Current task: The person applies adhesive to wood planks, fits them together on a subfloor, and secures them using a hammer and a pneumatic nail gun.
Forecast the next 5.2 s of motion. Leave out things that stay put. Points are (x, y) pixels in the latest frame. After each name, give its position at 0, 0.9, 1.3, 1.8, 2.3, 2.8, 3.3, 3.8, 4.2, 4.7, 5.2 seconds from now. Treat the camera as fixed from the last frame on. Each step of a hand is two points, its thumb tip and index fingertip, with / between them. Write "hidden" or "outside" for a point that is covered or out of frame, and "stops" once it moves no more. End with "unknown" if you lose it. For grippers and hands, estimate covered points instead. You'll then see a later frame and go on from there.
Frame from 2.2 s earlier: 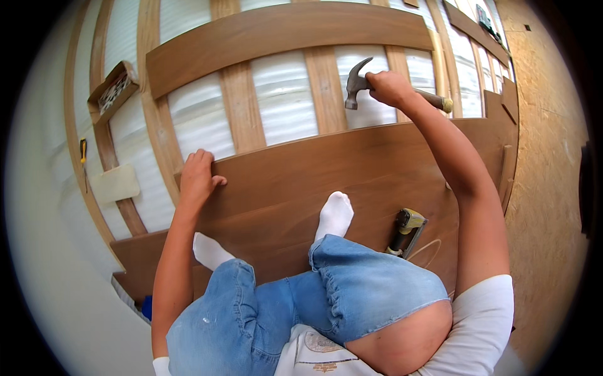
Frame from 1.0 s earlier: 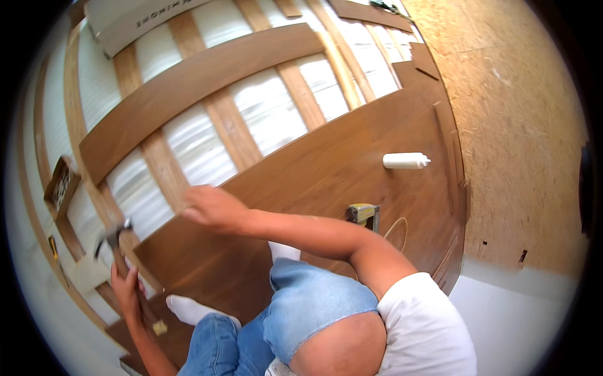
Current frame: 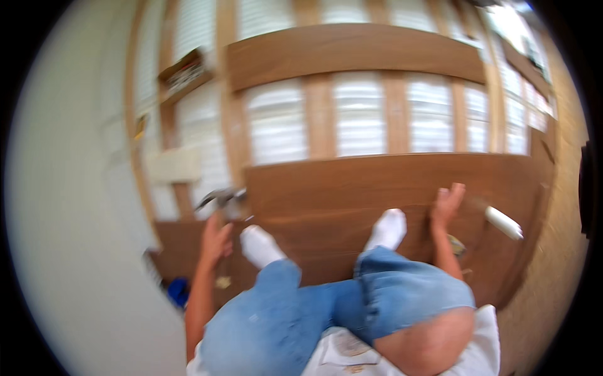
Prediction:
claw hammer with wooden handle: (222, 230) (201, 206) (191, 183) (195, 189) stops
olive-green pneumatic nail gun: (455, 246) (455, 246) (446, 255) (457, 232) (358, 169) (201, 225) (208, 231) (204, 208) (206, 200) (269, 155) (290, 169)
left hand: (228, 229)/(220, 214) (203, 199)/(202, 195) (193, 186)/(184, 178) (181, 193)/(177, 188) (171, 257)/(166, 258) (172, 259)/(165, 259) (172, 258)/(165, 259) (173, 259)/(165, 259) (174, 260)/(165, 259) (176, 262)/(168, 261) (175, 265)/(167, 263)
right hand: (443, 192)/(457, 185) (419, 230)/(432, 217) (431, 256)/(454, 259) (447, 242)/(467, 231) (391, 174)/(390, 154) (242, 213)/(250, 207) (242, 215)/(249, 212) (237, 191)/(244, 188) (241, 182)/(247, 178) (303, 133)/(309, 136) (335, 162)/(333, 164)

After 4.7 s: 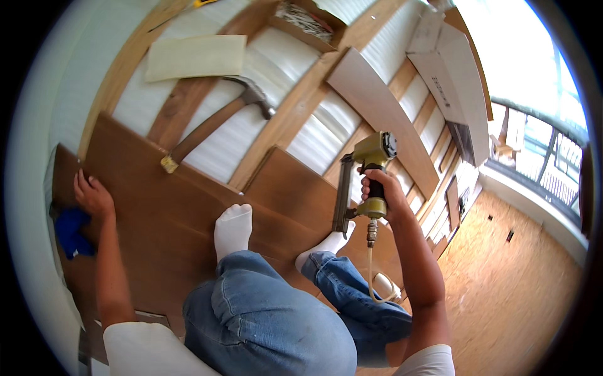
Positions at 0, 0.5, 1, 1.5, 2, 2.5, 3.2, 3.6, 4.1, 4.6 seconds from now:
olive-green pneumatic nail gun: (369, 179) (362, 197) (371, 199) (375, 205) (393, 228) (399, 229) (408, 236) (415, 236) (406, 223) (415, 214)
left hand: (89, 177)/(80, 169) (83, 178)/(75, 169) (82, 179)/(74, 170) (79, 175)/(72, 167) (123, 149)/(121, 134) (302, 157)/(303, 155) (295, 156)/(294, 153) (293, 158)/(292, 155) (358, 217)/(365, 205) (387, 248)/(396, 230)
right hand: (369, 171)/(363, 173) (358, 198)/(350, 196) (364, 201)/(357, 202) (367, 206)/(361, 206) (388, 226)/(381, 225) (388, 224)/(389, 229) (403, 238)/(395, 234) (407, 241)/(398, 228) (396, 227)/(394, 220) (415, 218)/(407, 202)

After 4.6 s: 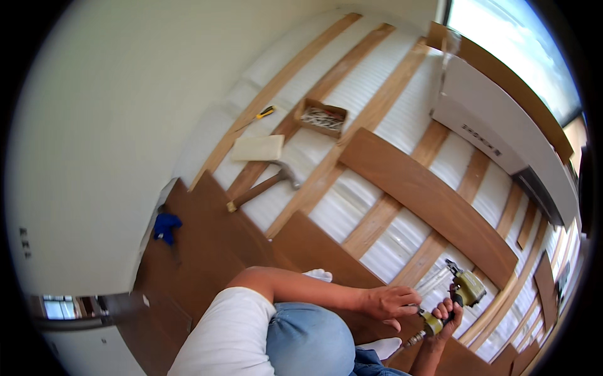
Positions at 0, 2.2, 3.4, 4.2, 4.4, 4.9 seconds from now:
olive-green pneumatic nail gun: (452, 296) (303, 238) (324, 249) (333, 277) (355, 283) (389, 281)
small red box of nails: hidden outside outside (214, 310) (231, 293) (239, 268)
left hand: (397, 331)/(413, 310) outside outside (218, 310)/(210, 300) (235, 291)/(227, 282) (238, 263)/(231, 255)
right hand: (456, 304)/(453, 285) (320, 253)/(311, 226) (339, 272)/(336, 242) (341, 298)/(346, 259) (359, 307)/(371, 265) (386, 302)/(406, 262)

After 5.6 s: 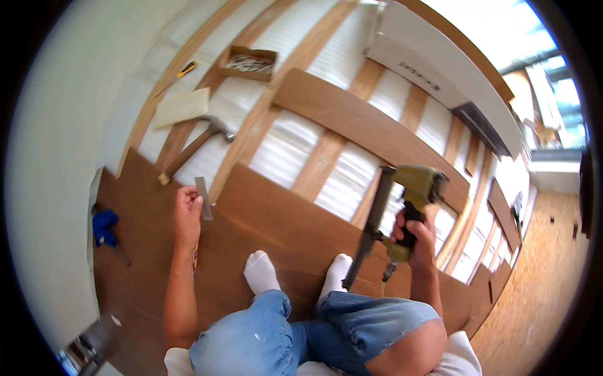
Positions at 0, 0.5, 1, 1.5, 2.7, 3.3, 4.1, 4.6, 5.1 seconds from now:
olive-green pneumatic nail gun: (405, 214) (377, 208) (371, 215) (371, 216) (397, 231) (387, 234) (392, 237) (411, 251) (431, 260)
metal strip of nails: (204, 198) (330, 192) (339, 190) (337, 194) hidden hidden hidden hidden hidden
left hand: (203, 197)/(201, 189) (336, 198)/(336, 198) (337, 197)/(329, 198) (338, 198)/(332, 205) (287, 286)/(281, 286) (287, 284)/(283, 284) (285, 284)/(281, 283) stops
right hand: (411, 219)/(406, 211) (381, 214)/(374, 221) (373, 222)/(367, 222) (376, 225)/(365, 205) (400, 231)/(392, 229) (387, 234)/(382, 236) (393, 240)/(391, 243) (413, 250)/(405, 250) (433, 261)/(431, 264)

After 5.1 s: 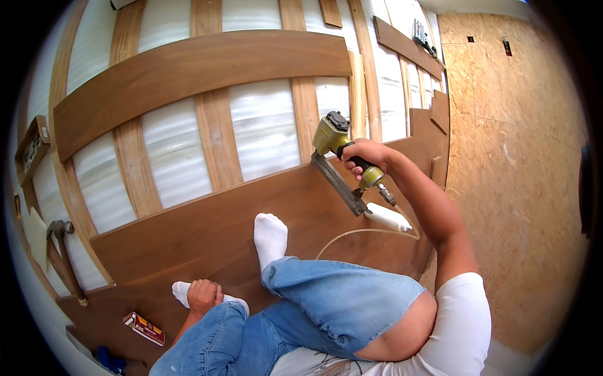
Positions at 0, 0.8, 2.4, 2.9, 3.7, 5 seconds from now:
olive-green pneumatic nail gun: (343, 158) (350, 159) (363, 261) (378, 246) stops
long brown floor plank: (196, 66) (196, 66) (214, 70) (217, 70) (227, 101) (297, 116)
left hand: (220, 289)/(217, 291) (218, 289)/(215, 291) (166, 114)/(190, 54) (163, 123)/(185, 62) (200, 169)/(204, 110) (174, 137)/(153, 149)
right hand: (346, 159)/(345, 163) (350, 166)/(352, 167) (335, 263)/(358, 261) (349, 201)/(362, 192) (330, 116)/(352, 113) (358, 131)/(352, 141)

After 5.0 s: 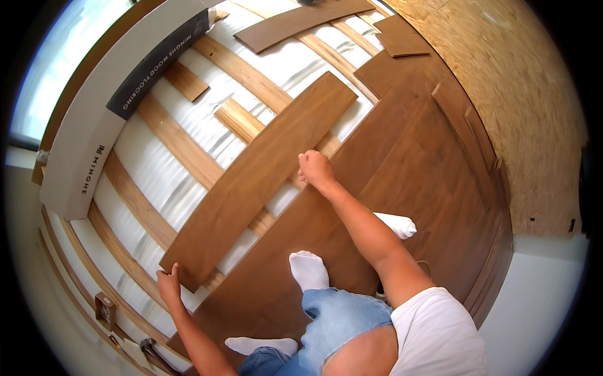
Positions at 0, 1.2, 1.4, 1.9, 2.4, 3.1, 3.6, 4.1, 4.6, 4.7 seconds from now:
long brown floor plank: (256, 174) (246, 190) (243, 192) (241, 197) (243, 193) (243, 193) (246, 189) (254, 185) (265, 179) (263, 181)
white glue bottle: (396, 225) (262, 164) (231, 183) (257, 158) (214, 226) (205, 257) (222, 233) (317, 121) (362, 83) (364, 79)
left hand: (174, 264)/(170, 277) (179, 266)/(182, 279) (182, 264)/(184, 275) (181, 266)/(181, 275) (181, 265)/(182, 274) (182, 264)/(182, 272) (182, 264)/(181, 272) (175, 274)/(178, 282) (170, 284)/(172, 287) (169, 285)/(172, 286)
right hand: (300, 157)/(304, 168) (290, 167)/(285, 129) (273, 164)/(261, 133) (280, 125)/(283, 121) (228, 220)/(231, 205) (214, 257)/(213, 235) (234, 228)/(234, 213) (320, 119)/(320, 108) (359, 82)/(360, 76) (362, 78)/(363, 71)

